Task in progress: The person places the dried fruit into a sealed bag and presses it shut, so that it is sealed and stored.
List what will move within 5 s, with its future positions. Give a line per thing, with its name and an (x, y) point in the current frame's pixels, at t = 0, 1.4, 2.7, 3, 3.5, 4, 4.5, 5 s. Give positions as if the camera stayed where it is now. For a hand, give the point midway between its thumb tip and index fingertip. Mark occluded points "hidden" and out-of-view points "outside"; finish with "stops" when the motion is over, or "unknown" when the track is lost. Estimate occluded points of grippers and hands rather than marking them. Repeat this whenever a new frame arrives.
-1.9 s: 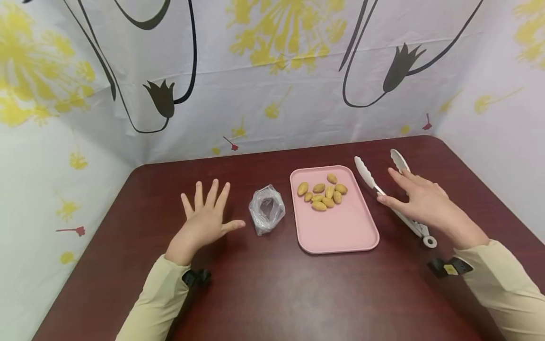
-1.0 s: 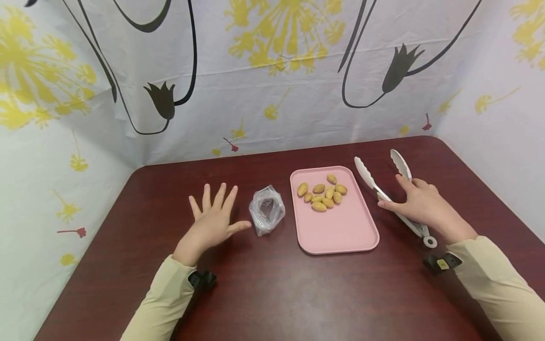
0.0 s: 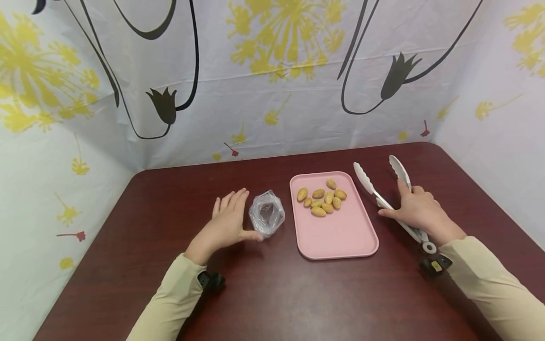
left hand: (261, 214) (274, 211) stops
right hand: (394, 194) (401, 199) (399, 202) (400, 203) (397, 200) (393, 205) (389, 206) (388, 205)

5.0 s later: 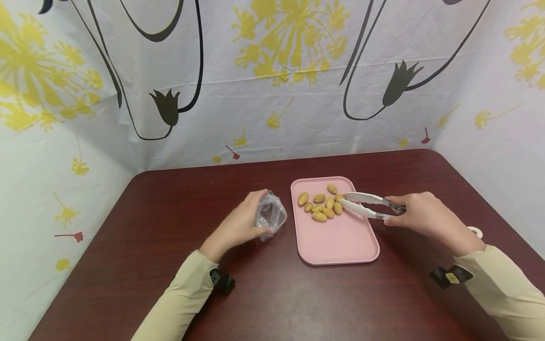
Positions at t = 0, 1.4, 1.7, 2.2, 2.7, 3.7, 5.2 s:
white and steel tongs: (396, 211) (392, 211) (386, 210) (370, 211) (348, 211) (320, 209) (354, 209)
yellow oval dried fruit: (340, 198) (333, 195) (326, 195) (309, 197) (288, 199) (268, 212) (267, 214)
right hand: (389, 211) (384, 209) (379, 210) (363, 210) (345, 210) (320, 212) (351, 209)

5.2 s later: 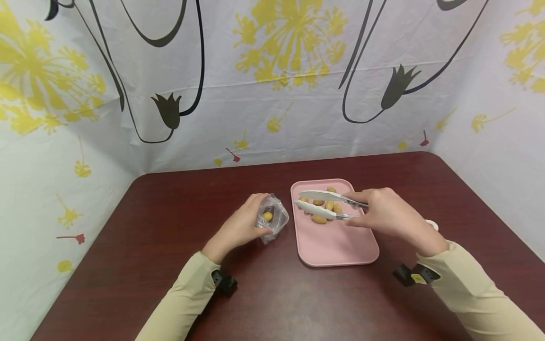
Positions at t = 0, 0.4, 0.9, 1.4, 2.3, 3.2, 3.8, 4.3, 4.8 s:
white and steel tongs: (353, 210) (359, 211) (367, 213) (375, 215) (391, 218) (390, 221) (392, 220) (389, 216) (375, 210)
yellow oval dried fruit: (337, 208) (337, 208) (337, 208) (337, 208) (337, 208) (337, 208) (340, 207) (337, 202) (325, 199)
right hand: (350, 210) (356, 210) (362, 213) (368, 216) (386, 218) (384, 223) (386, 221) (384, 216) (370, 212)

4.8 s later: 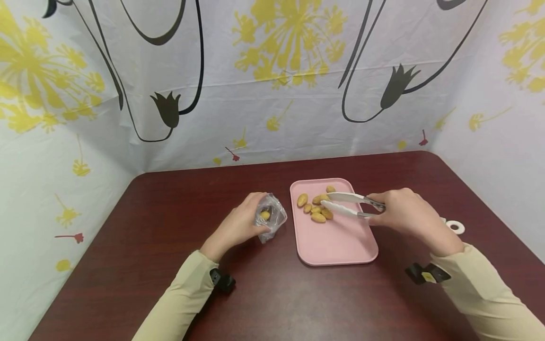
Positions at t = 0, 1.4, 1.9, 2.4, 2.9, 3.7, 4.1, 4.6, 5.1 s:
white and steel tongs: (374, 209) (342, 208) (328, 208) (319, 211) (327, 210) (346, 211) (354, 211) (367, 212) (377, 213)
yellow oval dried fruit: (324, 198) (293, 196) (279, 200) (269, 216) stops
right hand: (370, 211) (342, 207) (325, 210) (319, 216) (325, 212) (344, 211) (351, 211) (362, 213) (373, 215)

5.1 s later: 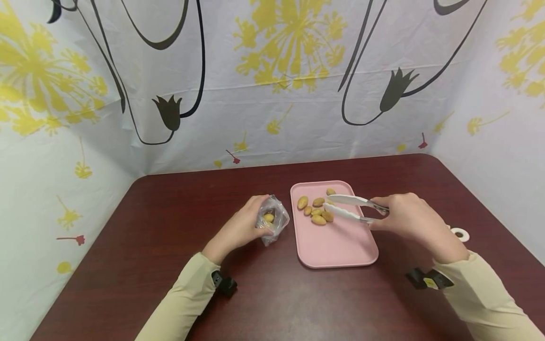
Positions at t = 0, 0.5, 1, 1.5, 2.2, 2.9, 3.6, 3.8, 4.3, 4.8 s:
white and steel tongs: (377, 215) (380, 217) (381, 215) (376, 216) (375, 214) (375, 213) (364, 212) (356, 212) (337, 211) (325, 213)
yellow oval dried fruit: (329, 207) (329, 207) (330, 204) (328, 202) (329, 201) (328, 196) (310, 197) (302, 199) (285, 200) (275, 205)
right hand: (373, 217) (375, 218) (380, 217) (373, 218) (372, 217) (373, 213) (362, 213) (355, 212) (336, 210) (324, 212)

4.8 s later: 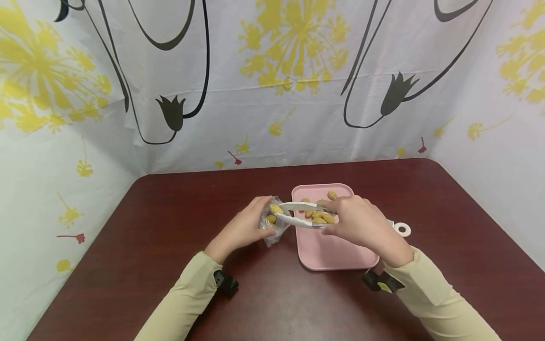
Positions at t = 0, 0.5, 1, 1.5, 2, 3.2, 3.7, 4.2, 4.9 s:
white and steel tongs: (326, 217) (325, 217) (338, 216) (351, 217) (362, 219) (383, 231) (382, 231) (381, 228) (364, 223)
yellow oval dried fruit: (276, 208) (271, 219) stops
yellow oval dried fruit: (329, 219) (329, 219) (329, 219) (329, 219) (329, 219) (329, 219) (328, 217) (325, 214) (311, 210)
right hand: (326, 217) (324, 218) (337, 216) (350, 217) (361, 220) (375, 233) (375, 232) (373, 228) (362, 224)

